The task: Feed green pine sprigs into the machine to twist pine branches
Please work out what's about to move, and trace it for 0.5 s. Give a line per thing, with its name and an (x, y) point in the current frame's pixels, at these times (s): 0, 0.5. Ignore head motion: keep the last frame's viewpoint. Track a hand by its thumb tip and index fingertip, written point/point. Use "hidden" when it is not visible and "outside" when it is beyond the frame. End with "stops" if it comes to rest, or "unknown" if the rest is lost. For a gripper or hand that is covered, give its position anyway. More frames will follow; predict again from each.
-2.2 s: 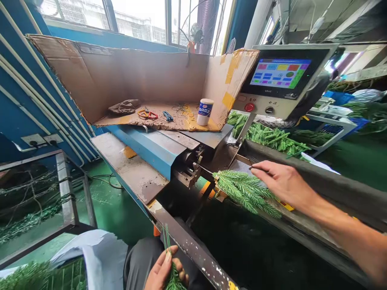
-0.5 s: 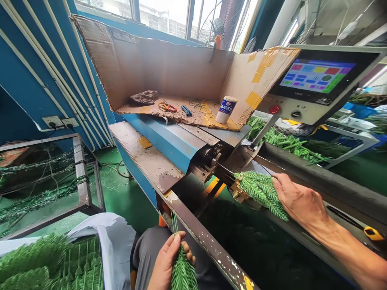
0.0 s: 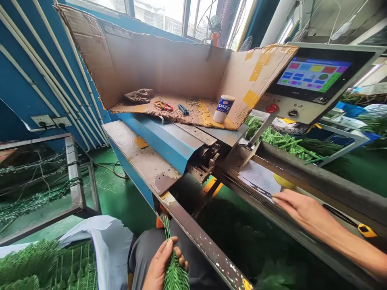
bunch of green pine sprigs: (175, 271) (169, 278)
left hand: (173, 241)/(175, 239) (166, 247)/(169, 244)

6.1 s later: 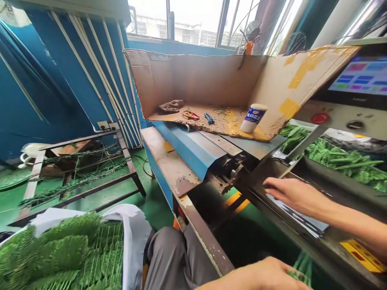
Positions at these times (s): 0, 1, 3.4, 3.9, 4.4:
bunch of green pine sprigs: (299, 274) (215, 279) hidden hidden hidden
left hand: outside/(308, 277) (198, 238)/(201, 244) outside outside (111, 285)/(111, 270)
right hand: (269, 189)/(267, 189) (226, 213)/(231, 194) unknown

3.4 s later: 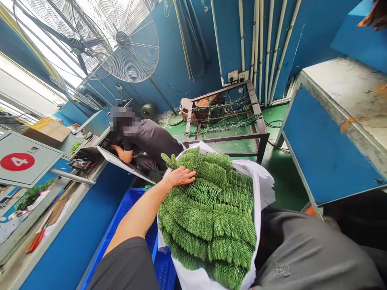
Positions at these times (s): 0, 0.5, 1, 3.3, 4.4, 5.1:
bunch of green pine sprigs: (184, 161) (183, 156) (357, 272) hidden hidden hidden
left hand: (193, 180)/(193, 180) (193, 172)/(193, 173) (374, 245)/(323, 216) unknown

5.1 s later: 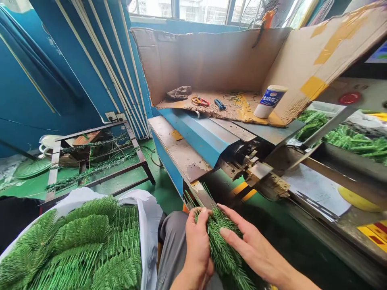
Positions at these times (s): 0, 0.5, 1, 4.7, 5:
bunch of green pine sprigs: (225, 251) (212, 267) (207, 271) hidden (211, 235)
twisted green pine branch: hidden hidden (265, 171) (375, 248) hidden
left hand: (207, 209)/(207, 213) (209, 235)/(207, 237) (200, 239)/(203, 234) unknown
right hand: (221, 229)/(216, 206) (280, 171)/(269, 163) (257, 181)/(267, 150) (374, 220)/(380, 228) (292, 177)/(285, 178)

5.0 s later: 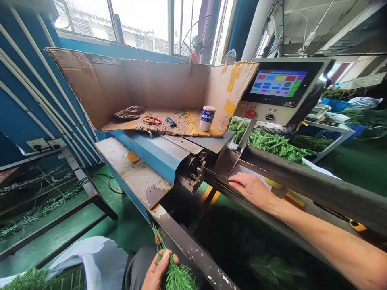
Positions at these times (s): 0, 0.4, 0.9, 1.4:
bunch of green pine sprigs: (177, 275) (179, 280) (184, 287) outside
left hand: (171, 251)/(170, 252) (171, 254)/(171, 256) (166, 246)/(168, 251) (168, 244)/(174, 240)
right hand: (234, 183)/(230, 185) (203, 173)/(200, 170) (190, 216)/(190, 196) (215, 209)/(204, 194)

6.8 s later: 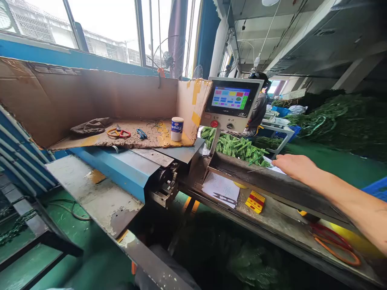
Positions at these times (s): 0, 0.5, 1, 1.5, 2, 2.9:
right hand: (282, 166)/(278, 170) (187, 190)/(185, 191) (162, 202)/(174, 181) outside/(133, 274) outside/(145, 276) (178, 213)/(177, 183)

